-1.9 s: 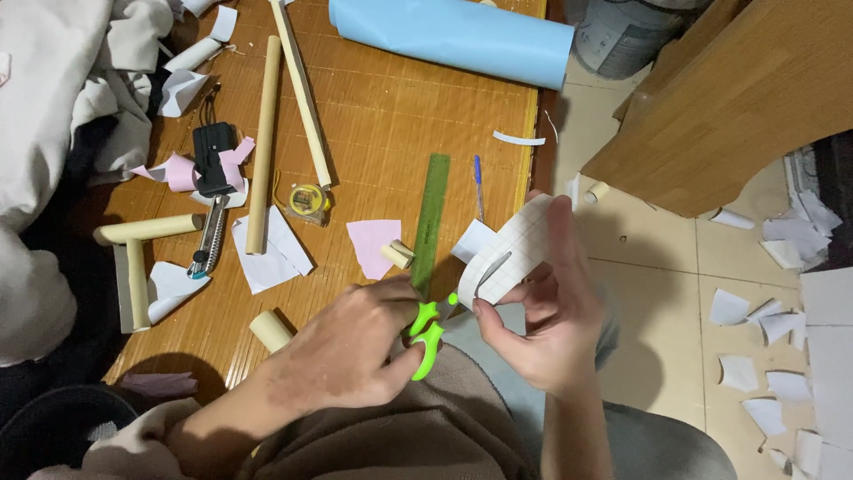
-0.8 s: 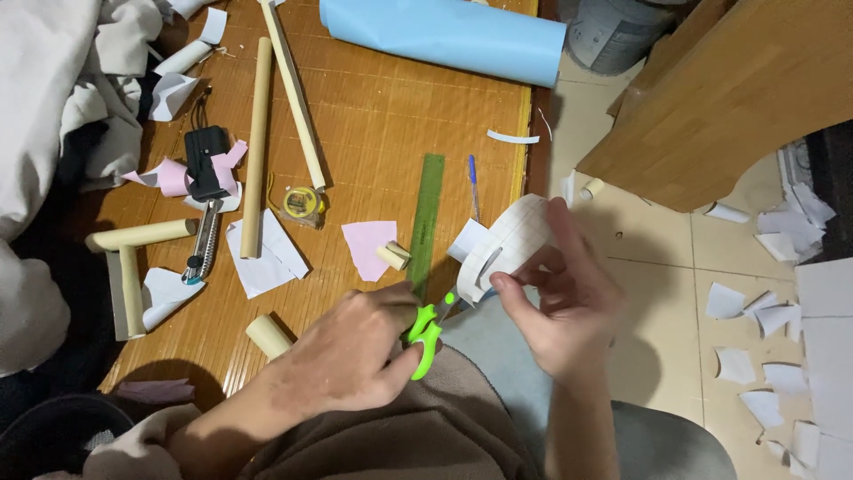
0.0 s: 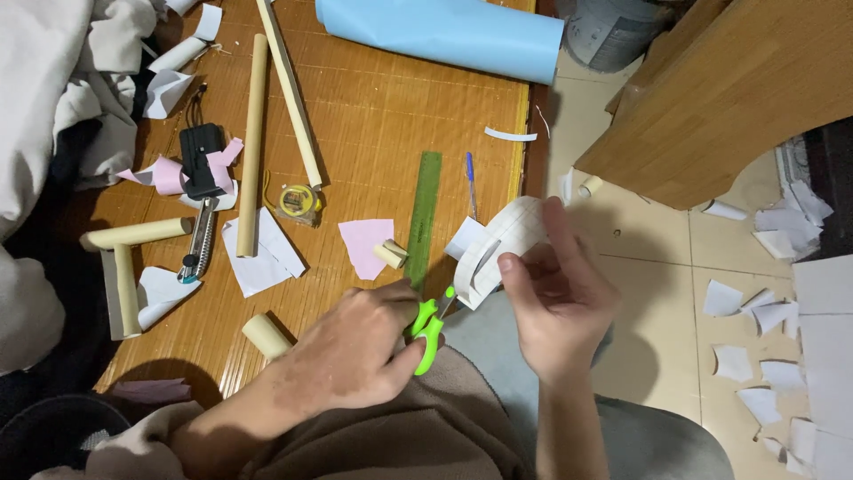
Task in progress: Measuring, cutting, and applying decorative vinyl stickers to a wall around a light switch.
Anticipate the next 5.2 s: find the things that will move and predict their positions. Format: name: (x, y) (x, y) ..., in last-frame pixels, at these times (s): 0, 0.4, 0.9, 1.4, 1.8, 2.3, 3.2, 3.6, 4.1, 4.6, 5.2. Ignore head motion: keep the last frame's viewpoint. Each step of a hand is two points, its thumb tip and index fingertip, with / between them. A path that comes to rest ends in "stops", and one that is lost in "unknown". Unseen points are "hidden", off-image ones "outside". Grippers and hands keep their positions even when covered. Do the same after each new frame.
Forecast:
green-handled scissors: (437, 315) (435, 313) (431, 309) (430, 305) (430, 302) (427, 300) (426, 297) (428, 293) (428, 284) (385, 265) (383, 280)
narrow yellow vinyl strip: (501, 241) (498, 238) (490, 241) (480, 244) (476, 244) (473, 243) (468, 247) (467, 247) (470, 248) (502, 245) (497, 237)
left hand: (422, 341)/(407, 352) (422, 337)/(413, 349) (426, 330)/(418, 344) (420, 329)/(411, 344) (422, 326)/(418, 338) (416, 322)/(409, 336) (416, 321)/(406, 329) (416, 317)/(393, 344) (413, 313)/(399, 333) (369, 290)/(357, 283) (407, 258)/(411, 252)
right hand: (505, 256)/(554, 205) (501, 256)/(549, 206) (489, 259)/(535, 205) (482, 261)/(521, 209) (480, 261)/(519, 210) (478, 263)/(514, 212) (474, 264)/(507, 221) (471, 266)/(503, 222) (465, 266)/(494, 223) (494, 266)/(553, 204) (475, 275)/(554, 196)

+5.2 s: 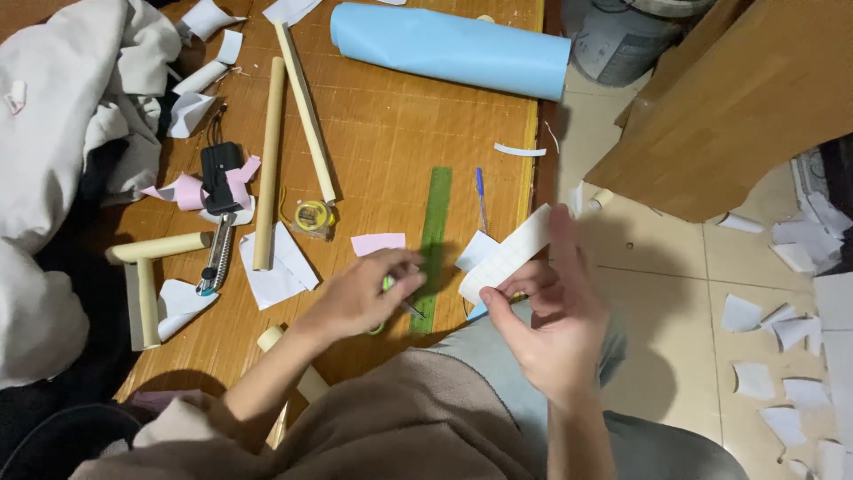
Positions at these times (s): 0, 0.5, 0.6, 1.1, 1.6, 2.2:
green-handled scissors: (395, 296) hidden hidden hidden hidden (389, 278)
narrow yellow vinyl strip: (507, 255) (471, 244) (477, 245) (490, 291) (488, 303) (464, 347)
left hand: (418, 274)/(422, 267) (456, 257)/(431, 286) (462, 257)/(428, 293) (480, 298)/(437, 326) (480, 308)/(440, 333) (487, 334)/(479, 331)
right hand: (485, 292)/(562, 214) (553, 416)/(606, 344) unknown

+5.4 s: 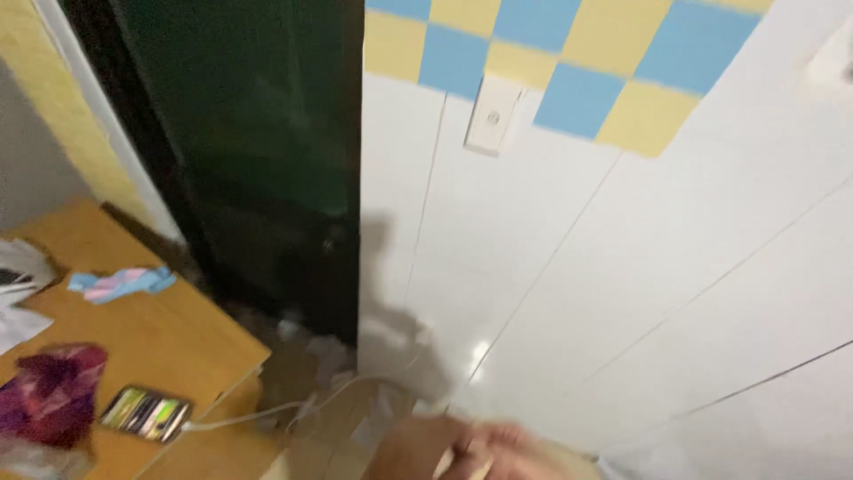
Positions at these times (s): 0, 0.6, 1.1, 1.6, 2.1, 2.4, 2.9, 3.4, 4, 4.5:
narrow yellow vinyl strip: (446, 461) (526, 222) (538, 160) (547, 140) (534, 136) (542, 114) (537, 119) stops
right hand: (481, 447)/(488, 439) (528, 245)/(540, 262) (525, 233)/(524, 234) (558, 150)/(552, 148) (543, 124)/(546, 128) (554, 98)/(556, 105) stops

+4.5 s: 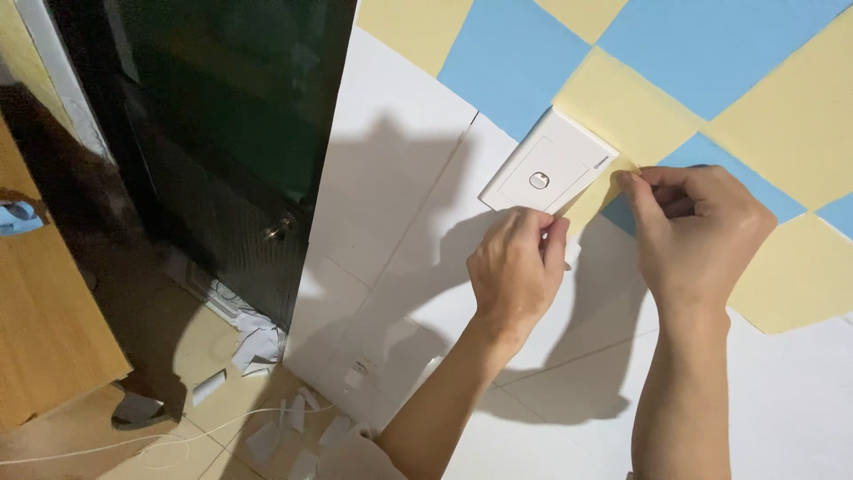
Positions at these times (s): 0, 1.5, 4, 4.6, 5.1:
narrow yellow vinyl strip: (596, 196) (600, 189) (233, 470) outside outside
left hand: (558, 224)/(547, 237) (570, 211)/(547, 237) outside outside outside

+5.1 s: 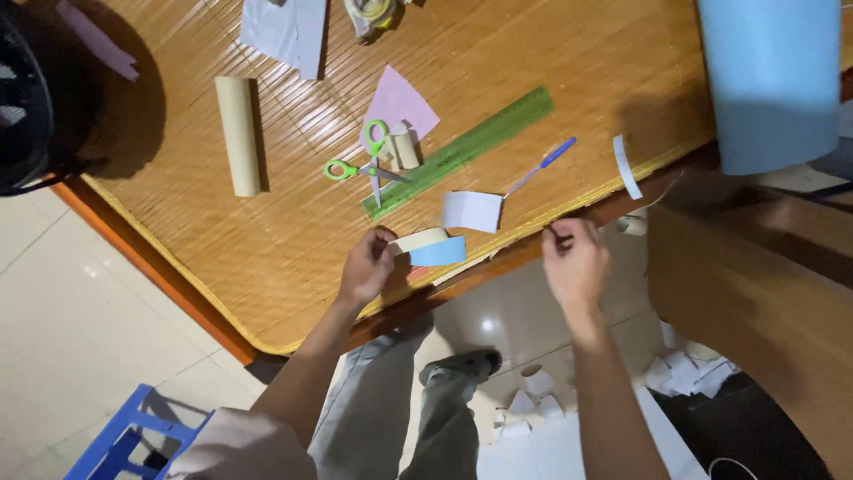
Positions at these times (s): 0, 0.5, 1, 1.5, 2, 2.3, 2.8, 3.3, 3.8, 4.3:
narrow yellow vinyl strip: (420, 240) (370, 247) (368, 253) (368, 253) (368, 253) (368, 253) (368, 253) (377, 244) (370, 203) (369, 217)
short rolled yellow vinyl sheet: (237, 136) (237, 136) (237, 136) (242, 136) (342, 190) (341, 192) (285, 203) (268, 175) stops
blue vinyl square with white backing: (472, 211) (472, 211) (472, 211) (472, 211) (472, 211) (472, 211) (480, 212) (474, 233) (471, 249) (471, 249)
thin blue vinyl sliver with white backing: (624, 167) (624, 167) (624, 167) (624, 167) (624, 167) (624, 167) (624, 167) (624, 167) (627, 159) (581, 174)
left hand: (396, 248)/(395, 242) (351, 253)/(342, 246) (338, 247)/(328, 242) (259, 190)/(228, 163) (326, 243)/(361, 241) (338, 233)/(364, 235) (326, 233)/(344, 247) (377, 263)/(368, 250) (365, 204)/(367, 191) (363, 220)/(376, 208)
right hand: (546, 233)/(552, 231) (451, 268)/(456, 241) (455, 282)/(462, 247) (467, 255)/(488, 236) (467, 244)/(484, 232) (462, 240)/(479, 219) (472, 231)/(499, 221) (492, 241)/(494, 248) (605, 200)/(625, 177) (571, 204)/(575, 187)

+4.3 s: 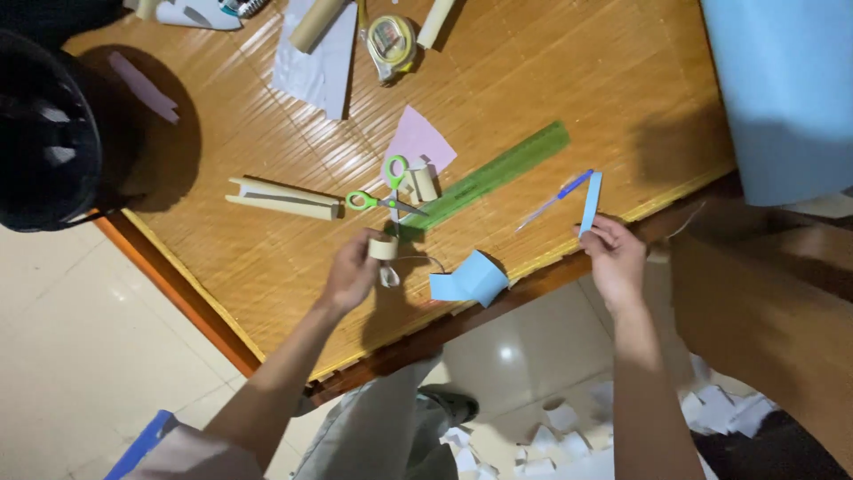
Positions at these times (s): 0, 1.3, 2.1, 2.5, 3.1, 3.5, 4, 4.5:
small wide yellow vinyl piece: (421, 184) (421, 184) outside outside outside outside outside outside
thin blue vinyl sliver with white backing: (590, 204) (564, 218) (564, 218) (564, 218) (564, 218) (564, 218) hidden hidden
left hand: (376, 253)/(389, 241) (374, 255)/(370, 234) outside outside outside outside outside unknown
right hand: (581, 235)/(585, 218) (426, 233)/(434, 216) outside outside outside outside outside outside

